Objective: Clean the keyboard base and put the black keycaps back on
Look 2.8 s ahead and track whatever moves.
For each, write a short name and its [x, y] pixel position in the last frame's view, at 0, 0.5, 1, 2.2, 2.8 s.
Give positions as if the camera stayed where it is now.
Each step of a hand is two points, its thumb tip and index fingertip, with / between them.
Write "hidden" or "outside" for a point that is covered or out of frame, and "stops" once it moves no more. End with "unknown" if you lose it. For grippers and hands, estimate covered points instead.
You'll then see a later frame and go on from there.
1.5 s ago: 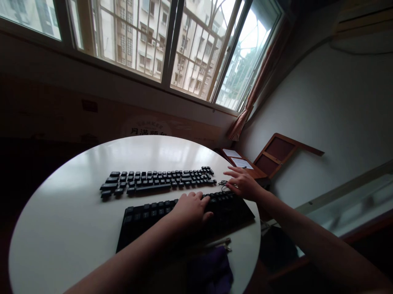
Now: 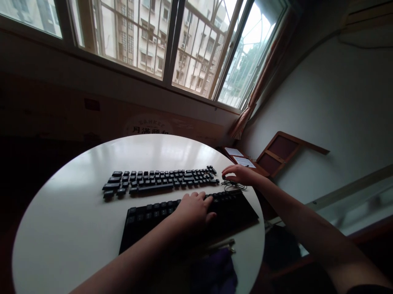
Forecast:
black keycap: [223, 177] [238, 190] [238, 192] [237, 193] hidden
right hand: [225, 179]/[221, 178] [240, 195]/[236, 195] [240, 195]/[236, 195] [241, 198]/[234, 199] [234, 207]/[231, 194]

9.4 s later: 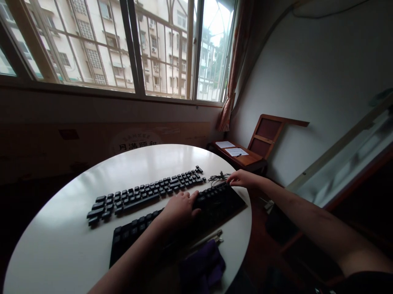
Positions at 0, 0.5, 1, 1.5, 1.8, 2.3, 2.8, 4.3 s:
black keycap: hidden hidden hidden hidden [196, 168] [196, 168] [198, 167] [228, 183]
right hand: [230, 185]/[227, 184] [229, 187]/[225, 187] [229, 186]/[226, 188] [230, 193]/[219, 191] [216, 174]/[209, 173] [196, 166]/[198, 165] [195, 164]/[198, 163] [231, 186]/[229, 185]

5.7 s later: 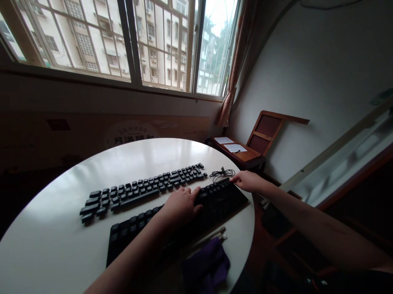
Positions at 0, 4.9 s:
left hand: [201, 206]/[200, 189] [99, 197]/[97, 196]

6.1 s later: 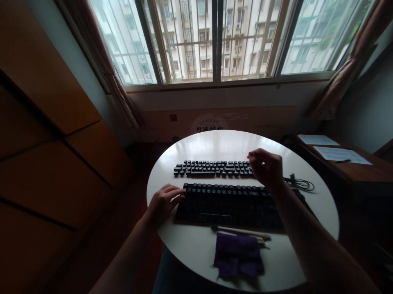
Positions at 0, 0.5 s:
right hand: [251, 157]/[250, 162] [232, 166]/[236, 174]

